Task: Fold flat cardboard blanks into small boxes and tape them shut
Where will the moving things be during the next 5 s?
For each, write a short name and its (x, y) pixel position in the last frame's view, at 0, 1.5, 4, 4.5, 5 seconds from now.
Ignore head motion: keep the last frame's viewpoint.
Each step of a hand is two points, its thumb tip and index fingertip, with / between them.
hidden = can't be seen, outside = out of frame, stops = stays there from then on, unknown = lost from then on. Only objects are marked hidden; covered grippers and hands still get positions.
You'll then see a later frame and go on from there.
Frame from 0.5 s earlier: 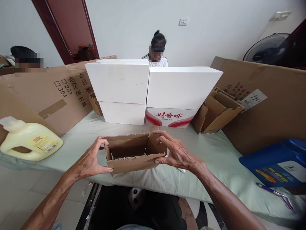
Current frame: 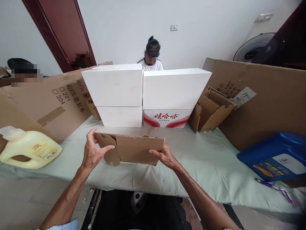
small brown cardboard box: (130, 149) (130, 161) (260, 99) (241, 109) (227, 116)
left hand: (113, 145)/(98, 131) (130, 139)/(131, 133) unknown
right hand: (149, 151)/(145, 147) (150, 176)/(146, 181) (258, 124)/(252, 124) unknown

